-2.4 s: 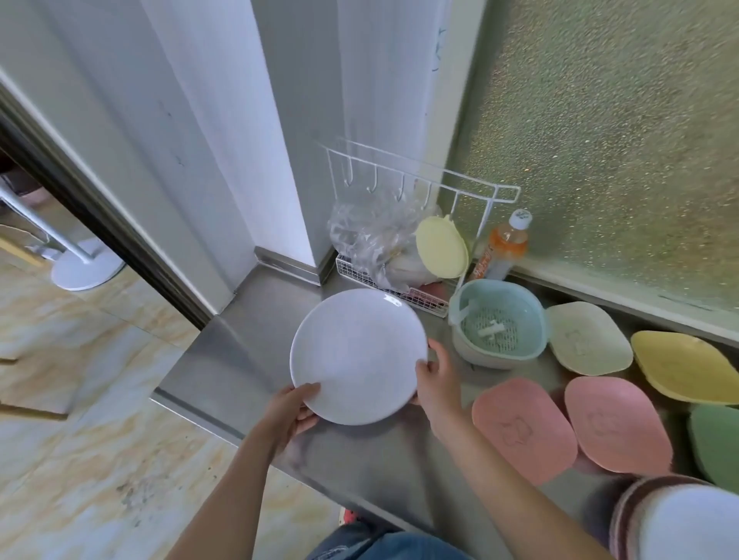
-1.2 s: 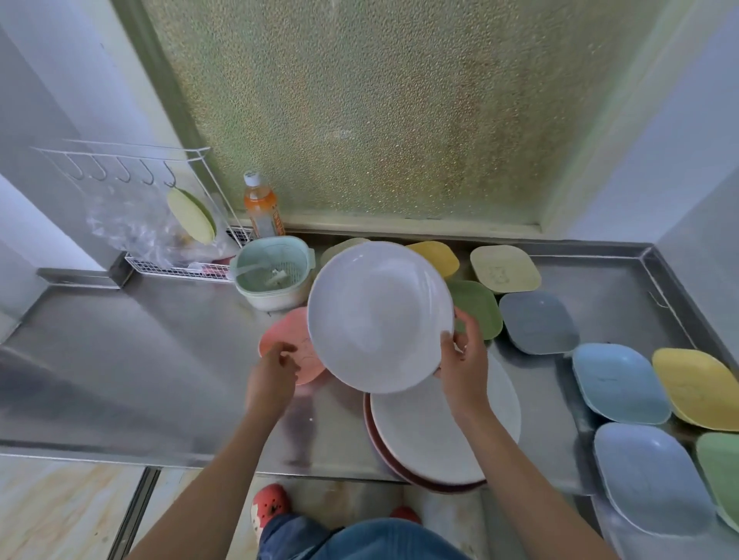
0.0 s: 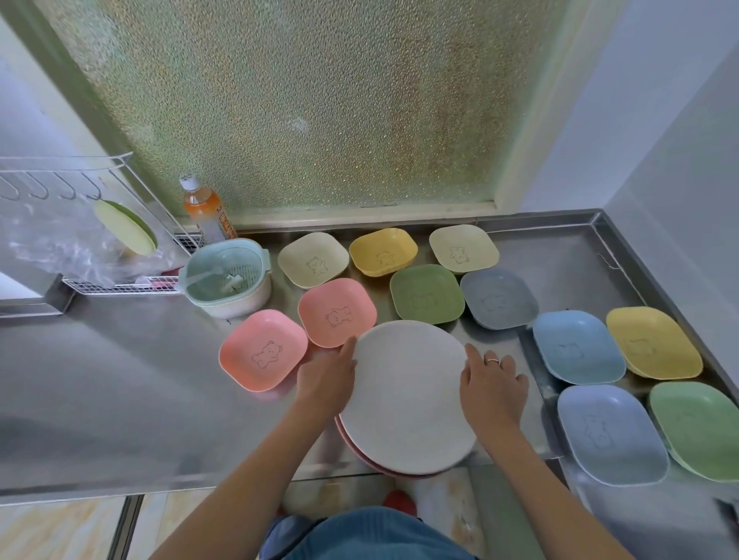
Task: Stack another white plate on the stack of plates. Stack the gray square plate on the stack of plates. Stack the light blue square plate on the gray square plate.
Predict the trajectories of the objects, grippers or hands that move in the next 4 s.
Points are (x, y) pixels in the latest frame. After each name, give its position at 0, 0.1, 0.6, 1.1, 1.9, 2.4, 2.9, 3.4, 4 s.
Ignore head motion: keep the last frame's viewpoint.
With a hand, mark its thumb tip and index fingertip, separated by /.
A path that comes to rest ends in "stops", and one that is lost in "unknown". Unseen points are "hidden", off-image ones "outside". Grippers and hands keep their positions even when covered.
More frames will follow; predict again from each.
gray square plate: (612, 434) (612, 434) (612, 434) (612, 434) (564, 387) (419, 381) (417, 389) stops
light blue square plate: (578, 348) (578, 348) (578, 348) (578, 348) (578, 348) (578, 348) (578, 348) (564, 361) (426, 348)
left hand: (352, 354)/(352, 330) (350, 355)/(349, 335) (349, 353)/(344, 346) (320, 364)/(329, 393) (350, 389)/(364, 417) (348, 376)/(356, 422) (329, 376)/(339, 407) (339, 385)/(345, 416) (329, 377)/(337, 408)
right hand: (471, 363)/(473, 342) (472, 364)/(473, 343) (473, 364)/(471, 344) (532, 385)/(533, 377) (539, 431)/(535, 412) (431, 446)/(410, 423) (528, 379)/(541, 357) (550, 396)/(546, 392) (463, 401)/(453, 395)

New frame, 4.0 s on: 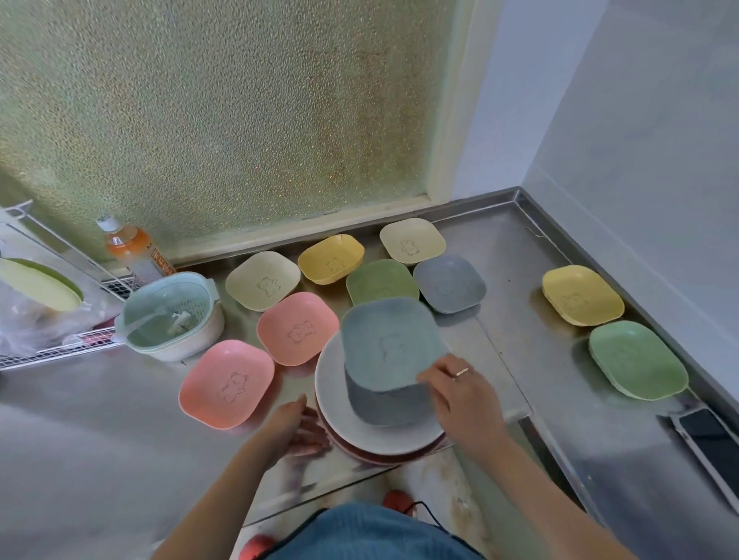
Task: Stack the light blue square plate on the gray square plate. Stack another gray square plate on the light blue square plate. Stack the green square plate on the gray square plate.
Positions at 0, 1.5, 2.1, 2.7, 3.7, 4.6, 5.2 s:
light blue square plate: (393, 343) (384, 356) (385, 364) hidden hidden hidden hidden
gray square plate: (449, 284) (457, 291) (398, 314) (383, 366) (385, 372) stops
green square plate: (381, 282) (381, 282) (381, 282) (381, 282) (381, 282) (394, 274) (395, 344)
left hand: (304, 394)/(318, 423) (336, 361)/(334, 380) (339, 353)/(339, 366) (336, 351)/(343, 350) (336, 354)/(339, 338) (309, 365)/(318, 365) (322, 338)/(333, 345)
right hand: (436, 384)/(426, 381) (459, 328)/(451, 323) (442, 352)/(433, 346) (441, 387)/(426, 387) (427, 323)/(418, 309) (421, 285)/(417, 281) (434, 377)/(429, 376)

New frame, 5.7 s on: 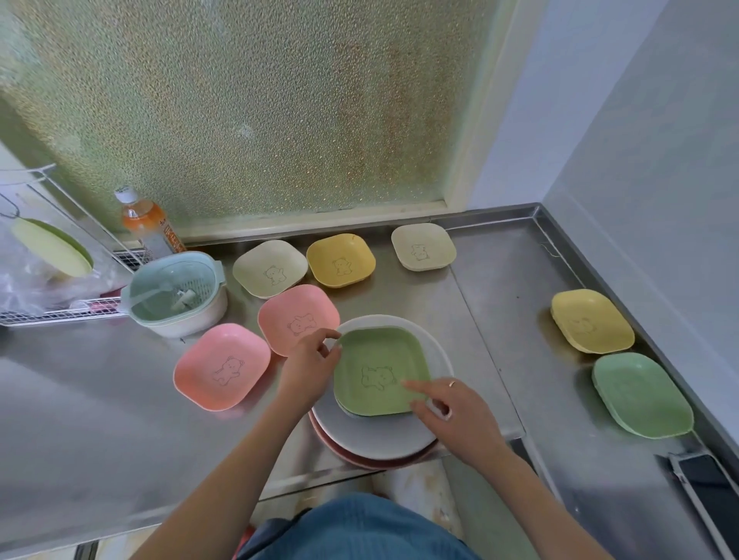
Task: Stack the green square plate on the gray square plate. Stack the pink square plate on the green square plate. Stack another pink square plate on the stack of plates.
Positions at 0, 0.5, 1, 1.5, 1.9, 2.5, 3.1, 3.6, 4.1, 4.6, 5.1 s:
white round plate: (382, 387) (382, 387) (382, 387) (382, 387) (382, 387) (382, 387) (382, 387) (382, 387) (382, 370) (378, 326) (380, 328)
stack of round plates: (378, 401) (378, 401) (378, 401) (378, 401) (378, 401) (378, 401) (378, 401) (378, 401) (379, 385) (375, 340) (378, 342)
pink square plate: (298, 319) (298, 319) (298, 319) (296, 313) (304, 290) (372, 339) (380, 369) (380, 368) (380, 351) (376, 304) (376, 304)
left hand: (340, 341)/(343, 333) (339, 345)/(340, 336) (286, 352)/(290, 341) (278, 352)/(287, 350) (287, 310)/(288, 315) (315, 333)/(318, 304) (341, 350)/(348, 319) (320, 349)/(317, 328) (323, 352)/(328, 339) (320, 309)/(333, 310) (240, 408)/(249, 391)
right hand: (409, 398)/(400, 378) (422, 370)/(423, 336) (416, 359)/(417, 331) (399, 354)/(394, 331) (349, 325)/(338, 298) (390, 380)/(386, 375) (387, 414)/(385, 412) (424, 402)/(441, 370) (426, 384)/(447, 354) (419, 336)/(438, 310) (415, 350)/(427, 318)

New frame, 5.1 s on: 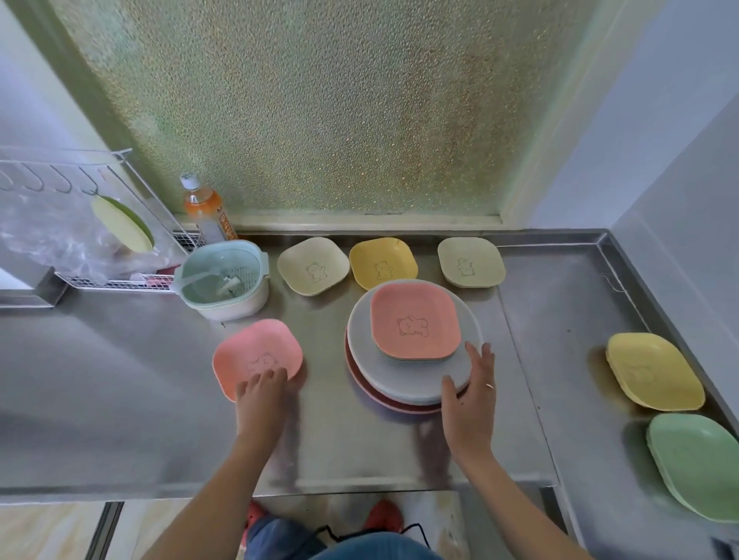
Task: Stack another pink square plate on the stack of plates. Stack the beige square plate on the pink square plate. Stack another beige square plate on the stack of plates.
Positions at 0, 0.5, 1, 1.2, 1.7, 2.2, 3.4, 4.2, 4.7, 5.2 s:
pink square plate: (257, 358) (308, 310) (417, 321) (416, 320) (411, 319) (411, 319) hidden hidden hidden hidden
beige square plate: (313, 266) (313, 266) (313, 266) (313, 266) (313, 266) (311, 261) (420, 317) (417, 316) (417, 316) (415, 344)
beige square plate: (471, 262) (471, 262) (471, 262) (471, 262) (471, 262) (471, 262) (471, 262) (471, 262) (483, 276) (417, 300)
left hand: (267, 400)/(277, 385) (315, 366)/(320, 351) (380, 354)/(384, 356) (384, 343)/(388, 349) (333, 303)/(337, 298) (307, 296)/(313, 301) (375, 310)/(375, 284) (377, 316)/(373, 288) (376, 323)/(375, 300) (380, 322)/(379, 290)
right hand: (449, 374)/(467, 342) (335, 367)/(324, 346) (441, 359)/(443, 359) (435, 355)/(435, 356) (434, 318)/(433, 318) (397, 284)/(391, 286) (439, 353)/(428, 349) (485, 295)/(479, 270) (495, 292)/(492, 295) (440, 341)/(433, 334)

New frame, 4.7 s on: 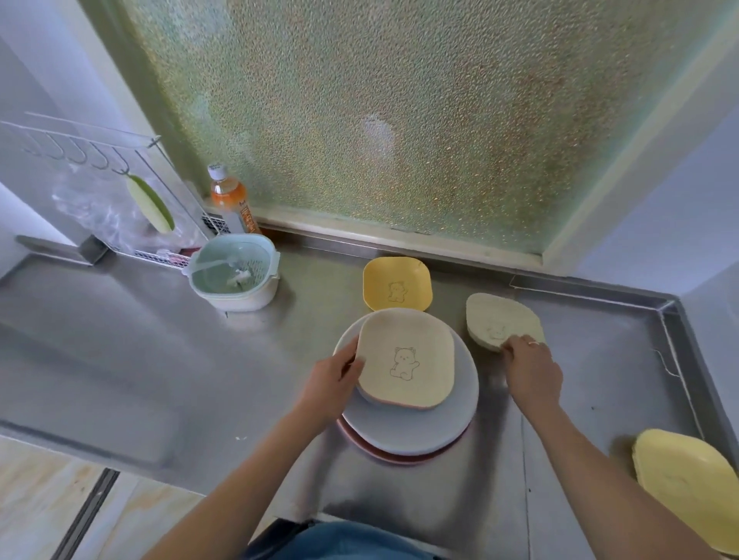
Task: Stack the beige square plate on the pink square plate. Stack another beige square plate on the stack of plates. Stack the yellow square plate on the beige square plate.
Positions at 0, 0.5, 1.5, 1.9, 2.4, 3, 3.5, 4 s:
beige square plate: (405, 358) (392, 390) hidden hidden hidden hidden hidden hidden
beige square plate: (503, 322) (411, 340) (406, 356) (406, 356) (406, 356) hidden hidden hidden
yellow square plate: (688, 485) (688, 485) (688, 485) (693, 491) (615, 444) (407, 355) stops
left hand: (360, 355)/(367, 329) (364, 355)/(371, 320) (363, 343)/(369, 312) (366, 342)/(368, 310) (366, 343)/(368, 313) (363, 322)/(364, 304) (367, 333)/(372, 305) (371, 338)/(372, 306)
right hand: (511, 346)/(507, 348) (422, 393)/(413, 385) (520, 417)/(520, 392) (620, 498)/(650, 486) (596, 482)/(589, 465) (422, 407)/(412, 395) (427, 405)/(422, 375) outside

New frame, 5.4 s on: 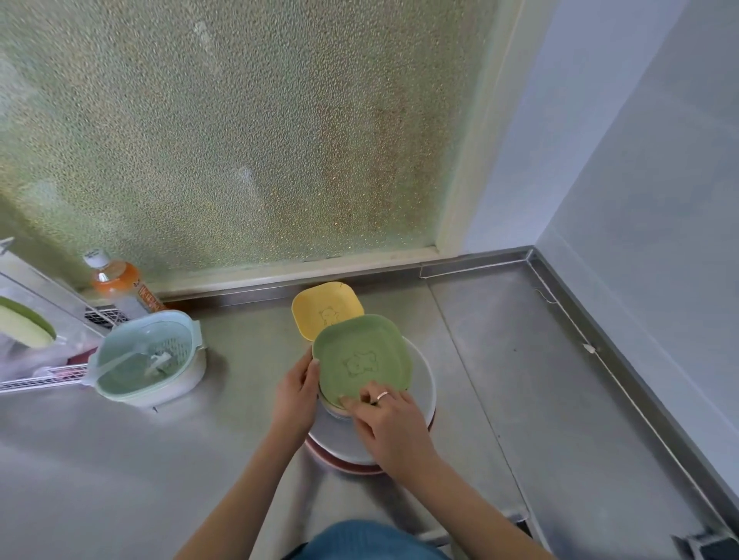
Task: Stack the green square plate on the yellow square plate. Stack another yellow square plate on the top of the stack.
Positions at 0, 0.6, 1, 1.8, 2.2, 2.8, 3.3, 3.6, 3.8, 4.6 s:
yellow square plate: (327, 307) (327, 307) (327, 307) (332, 303) (346, 284) (369, 288) (362, 360) stops
left hand: (317, 359)/(324, 340) (312, 358)/(316, 336) (302, 379)/(306, 364) (299, 394)/(303, 382) (300, 396)/(302, 383) (312, 327)/(301, 306) (324, 366)/(312, 337) (323, 372)/(306, 341) (323, 375)/(307, 342) (311, 394)/(309, 376)
right hand: (357, 413)/(344, 404) (394, 356)/(397, 327) (369, 303)/(361, 300) (364, 307)/(359, 308) (383, 284)/(379, 270) (417, 266)/(405, 253) (394, 331)/(388, 325) (393, 332)/(386, 314) (393, 331)/(387, 312) (422, 387)/(442, 365)

